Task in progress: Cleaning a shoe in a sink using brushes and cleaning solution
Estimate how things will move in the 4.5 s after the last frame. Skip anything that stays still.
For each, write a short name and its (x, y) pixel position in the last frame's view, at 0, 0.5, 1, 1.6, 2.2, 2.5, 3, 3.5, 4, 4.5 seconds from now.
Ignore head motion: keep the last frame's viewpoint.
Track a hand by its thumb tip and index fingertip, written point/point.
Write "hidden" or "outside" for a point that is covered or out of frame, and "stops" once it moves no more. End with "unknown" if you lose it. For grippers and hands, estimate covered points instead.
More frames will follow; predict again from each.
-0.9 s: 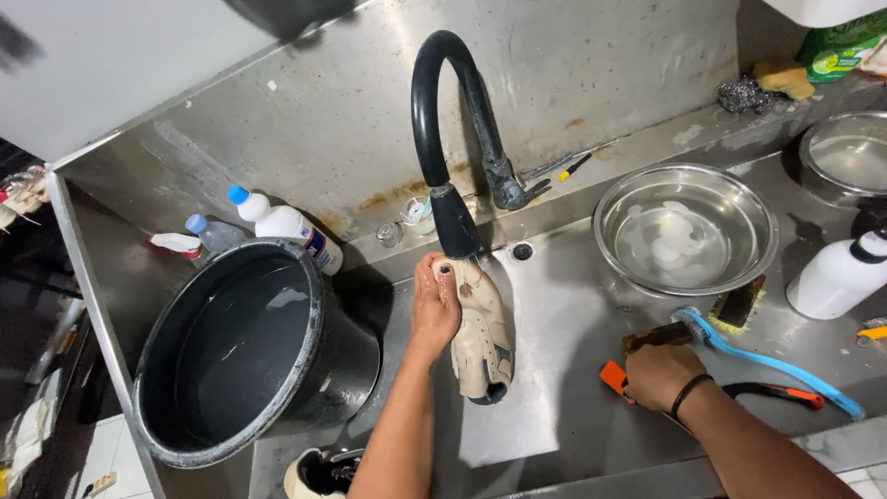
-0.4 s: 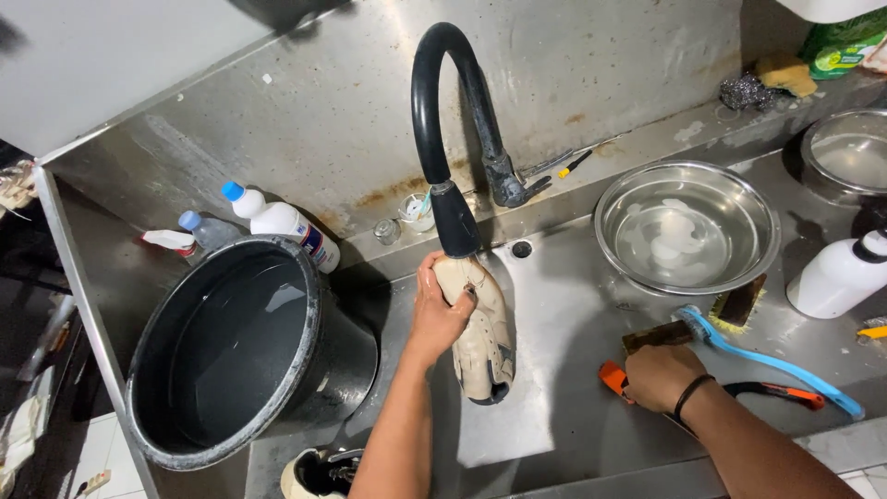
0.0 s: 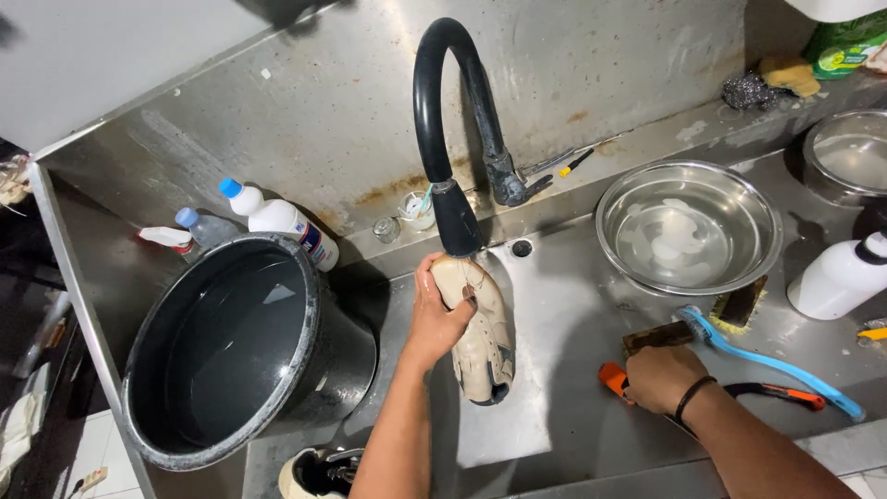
beige sneaker: (481, 330) (482, 331) (486, 335) (492, 328) (440, 336) (438, 342) (446, 325) (456, 321) (473, 317) (456, 329)
black gooseneck faucet spout: (430, 75) (430, 75) (430, 75) (430, 75) (438, 118) (494, 96) (601, 42) stops
white pump bottle with black top: (837, 279) (837, 279) (837, 279) (837, 279) (837, 279) (837, 279) (837, 279) (846, 282) (691, 324) (482, 396)
left hand: (465, 302)/(444, 258) (465, 296)/(441, 258) (460, 282)/(447, 271) (471, 281)/(445, 258) (389, 316)/(362, 317) (389, 326)/(368, 318) (397, 326)/(379, 323) (417, 333)/(393, 322) (449, 346)/(424, 319) (454, 360)/(417, 310)
right hand: (644, 387)/(651, 402) (642, 391)/(650, 405) (645, 390)/(654, 398) (636, 387)/(652, 389) (463, 251)/(469, 241) (496, 218)/(523, 208) (681, 205)/(655, 165) (846, 273)/outside (736, 292)/(761, 247) (469, 340)/(452, 302)

